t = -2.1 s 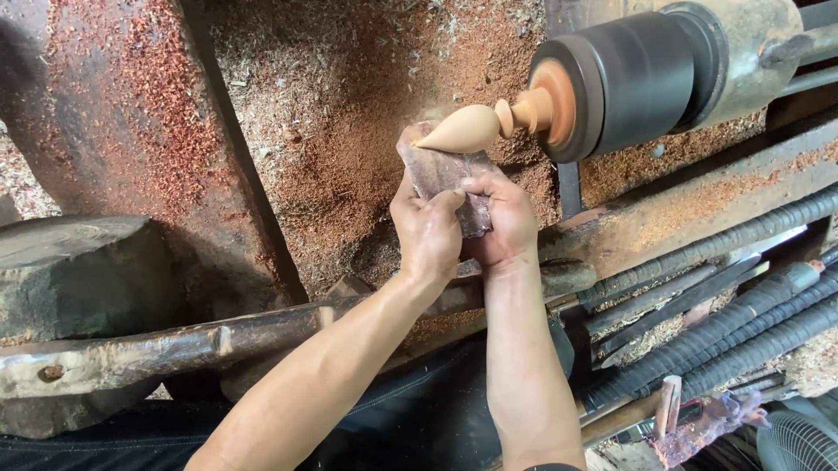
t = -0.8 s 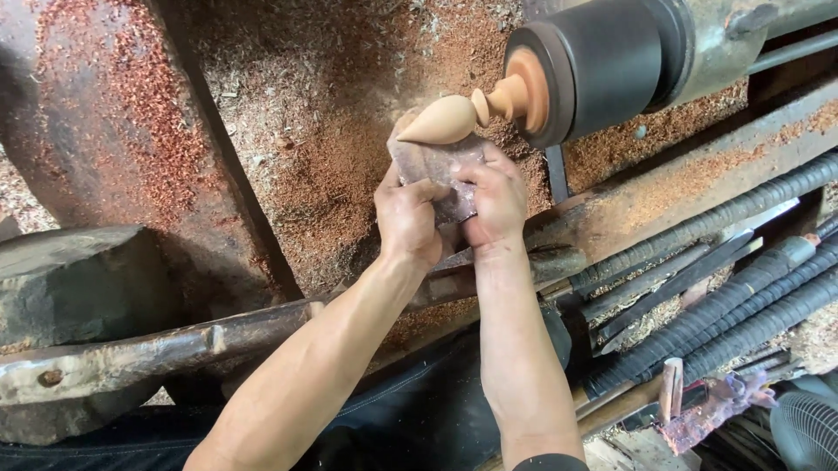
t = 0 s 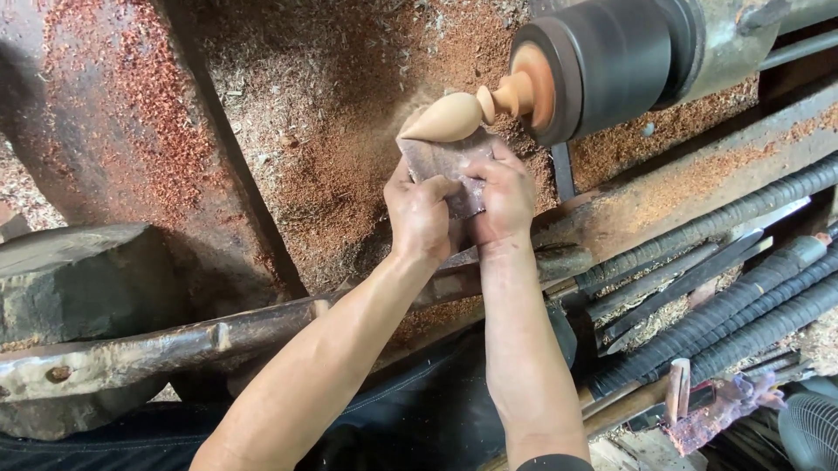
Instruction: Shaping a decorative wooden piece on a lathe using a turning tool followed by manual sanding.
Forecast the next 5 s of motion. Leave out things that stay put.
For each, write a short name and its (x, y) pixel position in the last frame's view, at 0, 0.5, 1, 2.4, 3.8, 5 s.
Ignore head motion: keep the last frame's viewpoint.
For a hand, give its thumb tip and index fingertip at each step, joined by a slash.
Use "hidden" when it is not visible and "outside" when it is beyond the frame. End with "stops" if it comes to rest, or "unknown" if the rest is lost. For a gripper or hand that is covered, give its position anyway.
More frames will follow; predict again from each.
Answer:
worn purple sandpaper sheet: (443, 162) (438, 165) (447, 162) (440, 164) (405, 189) (482, 150)
left hand: (454, 184)/(447, 160) (450, 186)/(442, 160) (460, 180)/(446, 155) (453, 191)/(434, 149) (386, 184)/(388, 167) (488, 123)/(450, 115)
right hand: (475, 170)/(476, 147) (467, 169)/(472, 152) (460, 167)/(474, 134) (466, 166)/(467, 139) (423, 181)/(416, 162) (490, 176)/(515, 135)

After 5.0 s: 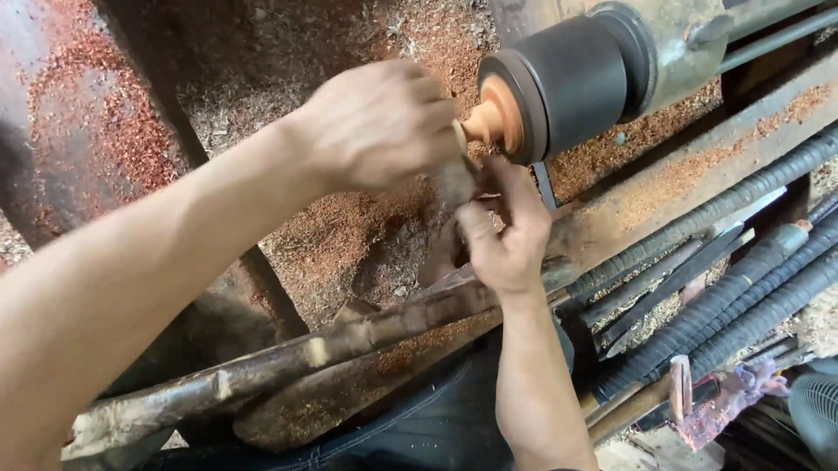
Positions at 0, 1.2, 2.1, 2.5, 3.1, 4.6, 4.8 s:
worn purple sandpaper sheet: (453, 178) (489, 165) (481, 176) (439, 180) (419, 190) (430, 203) (428, 197)
left hand: (456, 152)/(419, 147) (486, 135)/(462, 123) (490, 149)/(454, 125) (432, 158)/(432, 141) (388, 176)/(424, 150) (418, 197)/(407, 180) (418, 182)/(410, 170)
right hand: (462, 203)/(483, 160) (470, 157)/(479, 168) (476, 162)/(478, 157) (458, 167)/(456, 146) (445, 173)/(431, 158) (439, 191)/(442, 197) (446, 178)/(449, 179)

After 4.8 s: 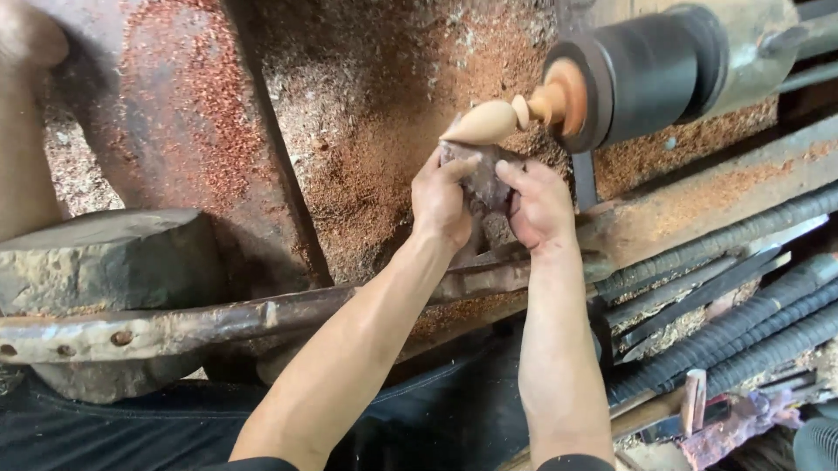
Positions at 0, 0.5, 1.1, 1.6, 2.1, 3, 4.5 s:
worn purple sandpaper sheet: (482, 174) (486, 173) (488, 167) (478, 163) (500, 163) (585, 270) (710, 347)
left hand: (476, 157)/(469, 145) (476, 163)/(474, 143) (482, 169)/(482, 152) (475, 167)/(472, 151) (491, 173)/(489, 155) (511, 168)/(503, 111) (470, 149)/(455, 144)
right hand: (501, 158)/(503, 160) (505, 162)/(510, 159) (514, 158)/(508, 152) (508, 157)/(497, 160) (540, 147)/(522, 149) (633, 261)/(648, 246) (690, 414)/(696, 405)

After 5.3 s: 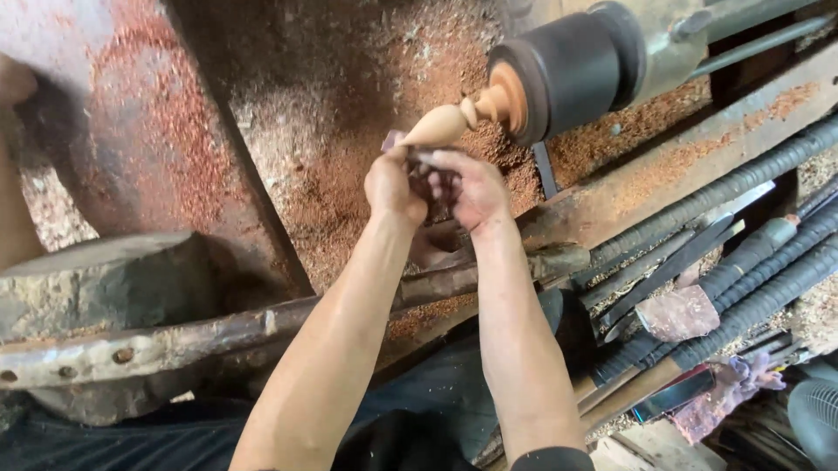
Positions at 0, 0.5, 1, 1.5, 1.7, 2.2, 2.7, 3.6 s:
narrow folded sandpaper strip: (416, 152) (443, 134) (441, 140) (427, 148) (420, 149) (451, 141) stops
left hand: (399, 138)/(407, 145) (366, 111)/(419, 125) (370, 130)/(427, 136) (365, 129)/(413, 130) (363, 130)/(403, 128) (359, 136)/(430, 129) (366, 131)/(433, 127) (361, 136)/(429, 125)
right hand: (432, 159)/(431, 154) (459, 155)/(447, 150) (464, 156)/(451, 161) (433, 162)/(424, 160) (441, 160)/(432, 160) (462, 156)/(451, 164) (454, 158)/(443, 158) (467, 158)/(458, 165)

